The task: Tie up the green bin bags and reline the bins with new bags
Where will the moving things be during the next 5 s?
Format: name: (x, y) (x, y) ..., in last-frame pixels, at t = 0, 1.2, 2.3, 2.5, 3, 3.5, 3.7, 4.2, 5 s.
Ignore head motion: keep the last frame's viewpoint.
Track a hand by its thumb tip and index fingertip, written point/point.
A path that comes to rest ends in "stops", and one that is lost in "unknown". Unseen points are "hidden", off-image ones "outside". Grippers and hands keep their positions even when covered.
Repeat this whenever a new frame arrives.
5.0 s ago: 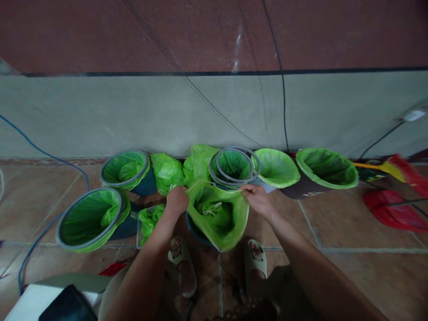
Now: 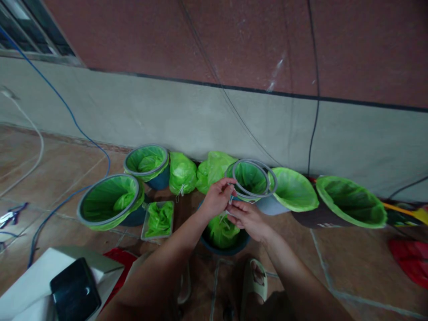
left hand: (232, 185)/(236, 184) (236, 208)/(238, 217) (236, 206)/(232, 208) (233, 205)/(228, 208) (233, 193)/(229, 203) (239, 205)/(240, 212) (235, 201)/(237, 206) (229, 206)/(232, 206) (233, 205)/(234, 208)
right hand: (227, 206)/(227, 209) (236, 201)/(236, 204) (233, 210)/(231, 212) (242, 203)/(238, 206) (242, 201)/(240, 206) (247, 191)/(236, 195) (244, 193)/(235, 203) (234, 214)/(234, 218) (237, 207)/(234, 210)

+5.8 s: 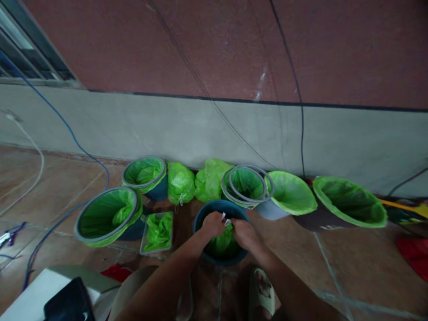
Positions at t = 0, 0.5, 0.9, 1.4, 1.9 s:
filled green bin bag with white drawstring: (223, 240) (226, 231) (221, 233) (212, 191) (194, 178)
left hand: (223, 224)/(223, 225) (225, 216)/(231, 214) (226, 210)/(228, 215) unknown

